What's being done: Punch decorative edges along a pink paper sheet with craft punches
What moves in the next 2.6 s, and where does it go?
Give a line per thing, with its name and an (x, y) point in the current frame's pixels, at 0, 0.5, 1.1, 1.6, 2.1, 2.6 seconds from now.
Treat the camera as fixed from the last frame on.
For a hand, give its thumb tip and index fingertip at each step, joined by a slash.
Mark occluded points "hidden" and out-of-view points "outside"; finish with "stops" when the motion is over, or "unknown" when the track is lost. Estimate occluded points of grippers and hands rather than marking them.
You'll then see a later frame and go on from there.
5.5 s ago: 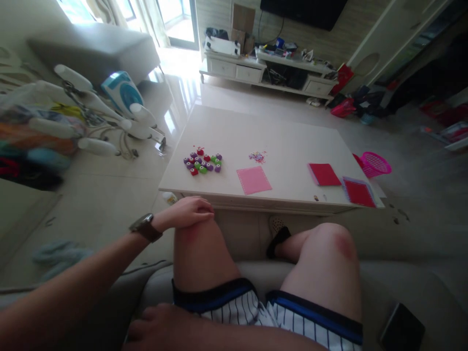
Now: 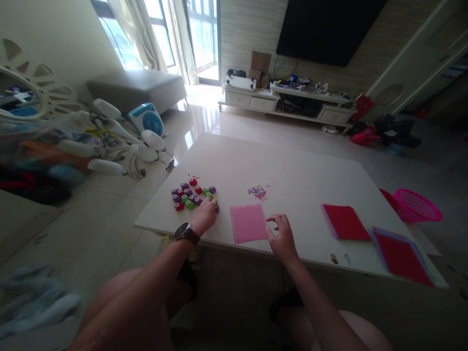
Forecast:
purple craft punch: (216, 208) (249, 218) (280, 232) (274, 224) (274, 226) (271, 231)
left hand: (212, 211)/(217, 208) (247, 221)/(244, 215) (257, 248)/(264, 230) (256, 249)/(260, 239) (252, 246)/(259, 243) (255, 236)/(257, 238)
right hand: (269, 227)/(265, 222) (260, 228)/(260, 223) (276, 220)/(275, 222) (272, 217)/(271, 220) (274, 220)/(273, 221) (271, 226)/(271, 226)

